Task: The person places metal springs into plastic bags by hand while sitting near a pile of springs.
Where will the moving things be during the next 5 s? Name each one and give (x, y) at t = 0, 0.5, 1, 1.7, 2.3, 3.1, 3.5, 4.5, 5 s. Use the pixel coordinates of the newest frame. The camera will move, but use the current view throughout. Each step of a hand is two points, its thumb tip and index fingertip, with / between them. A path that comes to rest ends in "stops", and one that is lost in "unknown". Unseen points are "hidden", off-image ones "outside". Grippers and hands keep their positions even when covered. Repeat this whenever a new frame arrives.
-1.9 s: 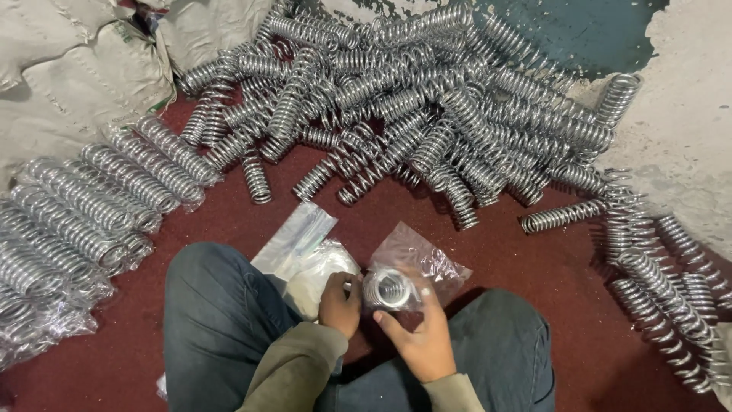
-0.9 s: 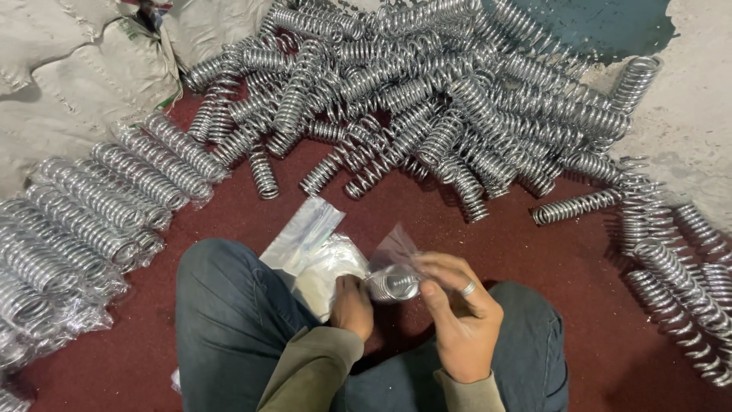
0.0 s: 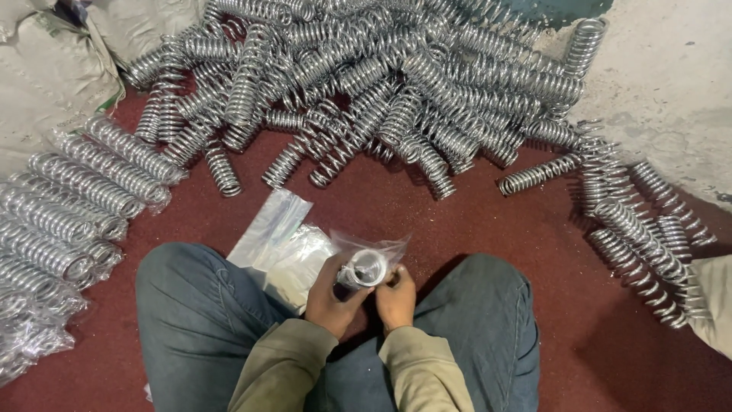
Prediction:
metal coil spring: (365, 269) (361, 260) (329, 313) (196, 282) outside outside stops
clear plastic bag: (368, 259) (364, 257) (329, 313) (196, 282) outside outside stops
metal coil spring: (400, 117) (400, 117) (400, 117) (400, 117) (400, 117) (345, 265) (354, 277) (344, 276) (345, 272)
clear plastic bag: hidden hidden hidden hidden hidden (269, 216) (244, 176) (340, 385) (350, 337)
left hand: (371, 284)/(359, 257) (369, 286)/(365, 257) (374, 311)/(373, 267) (282, 266)/(282, 253) (74, 278)/(35, 249) (229, 208)/(234, 207) (192, 178)/(205, 151) (319, 306)/(340, 345) (337, 270)/(343, 288)
right hand: (385, 282)/(380, 275) (375, 293)/(370, 282) (355, 293)/(348, 286) (371, 327)/(367, 305) (332, 225)/(334, 201) (330, 249)/(346, 254) (348, 256)/(365, 268) (369, 332)/(392, 349) (372, 277)/(373, 282)

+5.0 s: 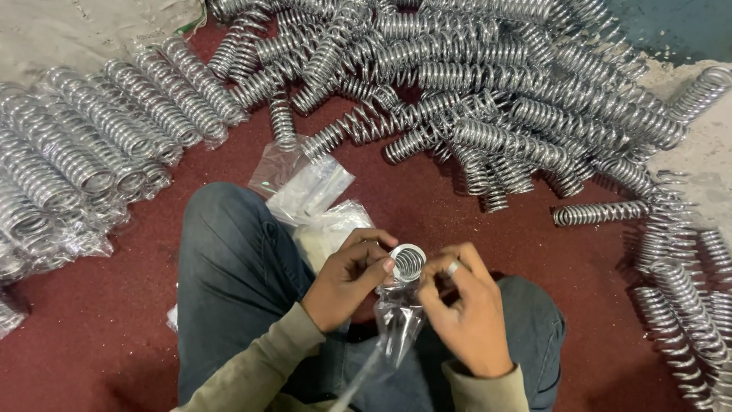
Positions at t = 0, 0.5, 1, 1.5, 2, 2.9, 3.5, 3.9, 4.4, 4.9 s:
metal coil spring: (401, 267) (400, 268) (400, 276) (390, 282) (380, 318) (66, 115) stops
clear plastic bag: (389, 332) (398, 259) (403, 264) (391, 285) (381, 318) (66, 115) stops
metal coil spring: (347, 126) (347, 126) (347, 126) (347, 126) (347, 126) (347, 126) (382, 162) (399, 253) stops
clear plastic bag: hidden hidden hidden hidden hidden hidden hidden (305, 189) (308, 184) (357, 291)
left hand: (390, 261)/(390, 281) (371, 258)/(371, 267) (382, 301)/(385, 258) (401, 366)/(376, 282) (443, 355)/(434, 342) (244, 133)/(226, 119) (349, 209)/(345, 172) (285, 195)/(263, 192) (285, 165)/(293, 168) (309, 268)/(349, 251)
right hand: (425, 278)/(424, 284) (397, 268)/(401, 258) (385, 317)/(391, 294) (407, 309)/(401, 294) (439, 335)/(427, 279) (379, 345)/(383, 310) (394, 231)/(416, 212) (377, 263)/(390, 241) (370, 260)/(421, 220) (418, 238)/(401, 252)

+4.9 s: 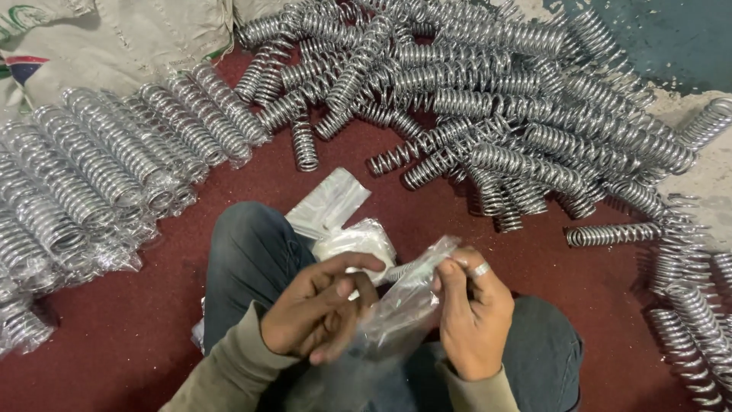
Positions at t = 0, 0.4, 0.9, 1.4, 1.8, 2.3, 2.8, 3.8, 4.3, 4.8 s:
metal coil spring: (425, 271) (425, 272) (435, 272) (425, 271) (423, 274) (418, 288) (421, 355) (160, 118) stops
clear plastic bag: (395, 309) (414, 379) (446, 315) (453, 247) (442, 255) (418, 291) (421, 355) (160, 118) stops
metal coil spring: (303, 144) (303, 144) (303, 144) (303, 144) (303, 144) (303, 144) (303, 144) (307, 143) (323, 155) (430, 270)
left hand: (350, 287)/(385, 270) (408, 344)/(422, 366) (427, 251)/(432, 256) (393, 261)/(389, 266) (403, 302)/(405, 259) (416, 358)/(400, 287) (460, 372)/(467, 353) (314, 147)/(291, 142) (330, 170)/(343, 178) (322, 200)/(301, 179)
right hand: (451, 259)/(434, 272) (469, 345)/(459, 346) (466, 258)/(458, 263) (428, 282)/(427, 276) (430, 303)/(428, 300) (433, 318)/(422, 306) (448, 350)/(446, 308) (387, 357)/(389, 329) (399, 321)/(395, 302) (404, 277)/(415, 259)

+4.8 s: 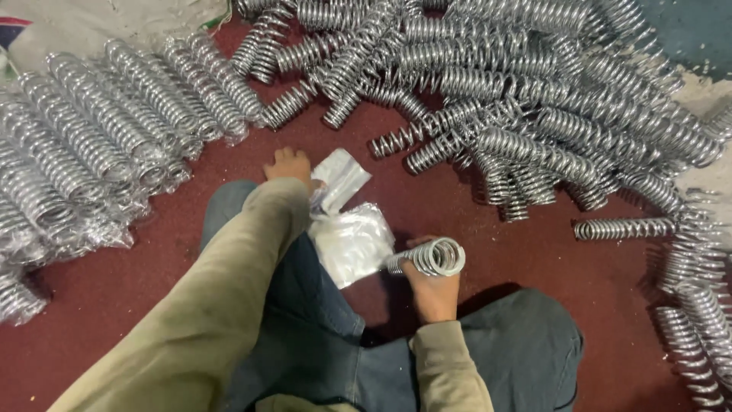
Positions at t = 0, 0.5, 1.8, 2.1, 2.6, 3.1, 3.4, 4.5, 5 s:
metal coil spring: (428, 259) (427, 270) (441, 270) (439, 264) (438, 269) (431, 257) (429, 261) (432, 257) (424, 269)
clear plastic bag: (334, 183) (355, 142) (416, 344) (462, 295) (446, 304) (423, 259) (422, 260) (423, 272) (419, 250)
left hand: (322, 182)/(300, 159) (346, 143)/(329, 146) (421, 261)/(426, 280) (437, 239)/(428, 230) (418, 257)/(417, 271) (396, 247)/(395, 251) (398, 244)/(393, 249) (393, 255)/(388, 261) (384, 267)/(386, 246)
right hand: (401, 265)/(414, 247) (414, 265)/(467, 220) (463, 279)/(454, 286) (463, 256)/(450, 261) (461, 253)/(450, 261) (428, 260)/(428, 257) (431, 270)/(430, 258) (437, 263)/(440, 257) (432, 275)/(442, 265)

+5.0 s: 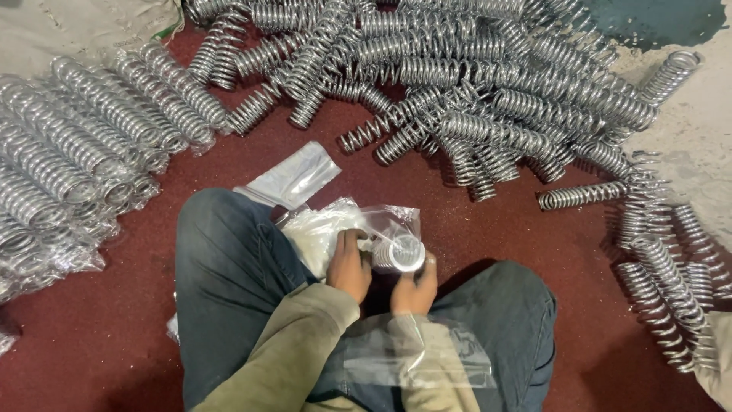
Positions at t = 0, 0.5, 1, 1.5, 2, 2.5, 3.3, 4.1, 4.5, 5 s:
metal coil spring: (400, 253) (402, 255) (393, 253) (375, 288) (196, 77) (128, 86) stops
clear plastic bag: (393, 235) (410, 236) (393, 256) (375, 288) (196, 77) (128, 86) stops
metal coil spring: (255, 108) (255, 108) (255, 108) (255, 108) (255, 108) (263, 96) (413, 232) (403, 237) (403, 237) (417, 233)
clear plastic bag: (412, 353) (412, 353) (412, 353) (412, 353) (412, 353) (412, 353) (412, 353) (386, 341) (409, 343) (403, 304)
left hand: (363, 257)/(363, 236) (393, 270)/(388, 237) (401, 313)/(387, 246) (414, 314)/(428, 305) (219, 131)/(243, 100) (279, 129)/(245, 84) (366, 290)/(351, 238) (391, 330)/(374, 331) (415, 324)/(413, 323) (405, 246)/(405, 250)
right hand: (410, 259)/(418, 247) (398, 284)/(397, 271) (421, 266)/(414, 257) (428, 307)/(411, 260) (387, 315)/(387, 298) (372, 323)/(371, 304) (396, 217)/(414, 213) (418, 304)/(411, 303) (432, 314)/(439, 323) (433, 252)/(432, 257)

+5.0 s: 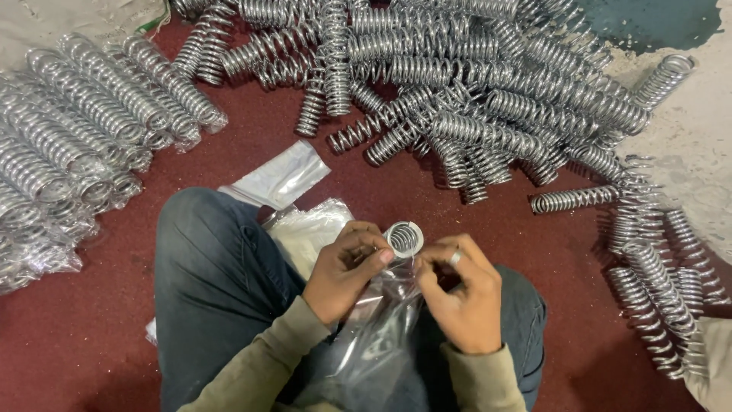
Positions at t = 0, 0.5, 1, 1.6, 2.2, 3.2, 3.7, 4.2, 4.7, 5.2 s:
metal coil spring: (401, 241) (402, 238) (398, 240) (397, 215) (399, 309) (142, 58) (145, 67) stops
clear plastic bag: (380, 320) (396, 275) (411, 251) (400, 210) (400, 310) (142, 58) (145, 67) stops
metal coil spring: (312, 108) (312, 108) (312, 108) (312, 108) (312, 108) (312, 108) (312, 100) (405, 228) (400, 247) (392, 254)
clear plastic bag: hidden hidden hidden hidden hidden hidden hidden (290, 172) (264, 127) (336, 268)
left hand: (391, 252)/(392, 256) (392, 220)/(387, 232) (369, 236)/(367, 238) (390, 271)/(373, 247) (428, 317)/(434, 310) (228, 123)/(201, 75) (324, 116)/(324, 129) (289, 136)/(280, 138) (254, 134)/(251, 137) (350, 271)/(326, 247)
right hand: (419, 260)/(418, 265) (427, 222)/(423, 227) (400, 243)/(401, 240) (378, 295)/(401, 246) (427, 324)/(432, 312) (385, 351)/(380, 325) (381, 335)/(377, 315) (368, 221)/(396, 207) (366, 247)/(398, 219) (409, 225)/(408, 231)

